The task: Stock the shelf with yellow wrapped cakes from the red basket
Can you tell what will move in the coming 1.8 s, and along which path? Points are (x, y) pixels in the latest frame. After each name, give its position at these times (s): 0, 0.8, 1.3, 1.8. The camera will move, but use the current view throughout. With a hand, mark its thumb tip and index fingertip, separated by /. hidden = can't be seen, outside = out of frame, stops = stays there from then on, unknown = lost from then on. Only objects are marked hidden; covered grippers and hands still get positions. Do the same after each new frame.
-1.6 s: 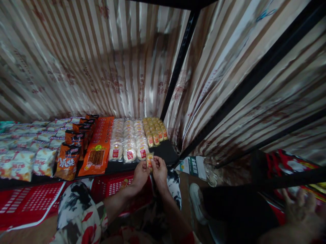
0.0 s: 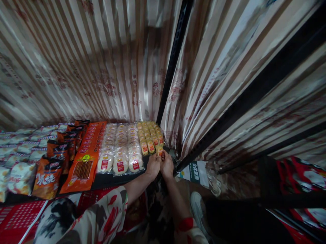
right hand: (161, 157)/(162, 150) (159, 149)/(161, 143) (159, 149)/(161, 144) (159, 149)/(159, 147)

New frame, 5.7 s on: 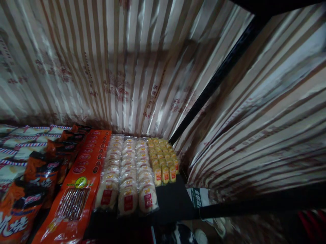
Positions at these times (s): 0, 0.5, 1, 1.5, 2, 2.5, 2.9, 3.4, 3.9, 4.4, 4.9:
yellow wrapped cake: hidden hidden hidden outside outside outside (170, 218) (178, 201) (182, 190) (182, 178) (181, 174)

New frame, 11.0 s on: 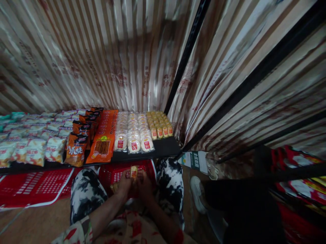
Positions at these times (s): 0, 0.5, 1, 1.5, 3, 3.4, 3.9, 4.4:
yellow wrapped cake: (134, 173) (136, 172) (141, 168) (156, 151) (158, 136) stops
left hand: (134, 179)/(132, 169) (137, 174)/(139, 166) (140, 166)/(140, 161) (152, 154)/(152, 147) (152, 146)/(157, 139) (153, 145)/(156, 138) (154, 147)/(157, 142) (157, 150)/(159, 144)
right hand: (138, 179)/(136, 174) (139, 174)/(138, 163) (142, 173)/(140, 162) (156, 156)/(158, 150) (158, 140)/(159, 136) (158, 141)/(159, 136) (159, 141)/(159, 136) (160, 144)/(161, 139)

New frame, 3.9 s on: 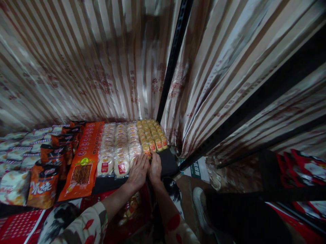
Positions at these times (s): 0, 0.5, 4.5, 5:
yellow wrapped cake: hidden hidden (127, 199) (134, 197)
right hand: (150, 158)/(150, 151) (151, 163)/(152, 155) (130, 204)/(130, 198) (136, 204)/(135, 199)

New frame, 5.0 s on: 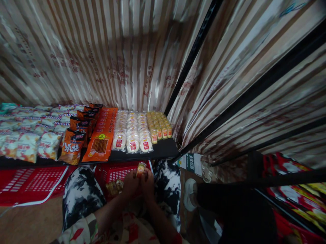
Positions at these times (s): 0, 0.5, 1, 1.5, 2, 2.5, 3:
yellow wrapped cake: (142, 169) (150, 159) (158, 152) (164, 147) (164, 140) (163, 137) (162, 136)
left hand: (137, 176)/(138, 177) (145, 166)/(147, 164) (153, 156)/(156, 157) (160, 150)/(163, 150) (162, 145)/(164, 143) (161, 142)/(162, 142) (161, 141)/(161, 141)
right hand: (144, 174)/(143, 170) (152, 164)/(153, 159) (158, 156)/(160, 151) (163, 150)/(166, 145) (165, 145)/(167, 138) (163, 142)/(165, 135) (163, 141)/(165, 135)

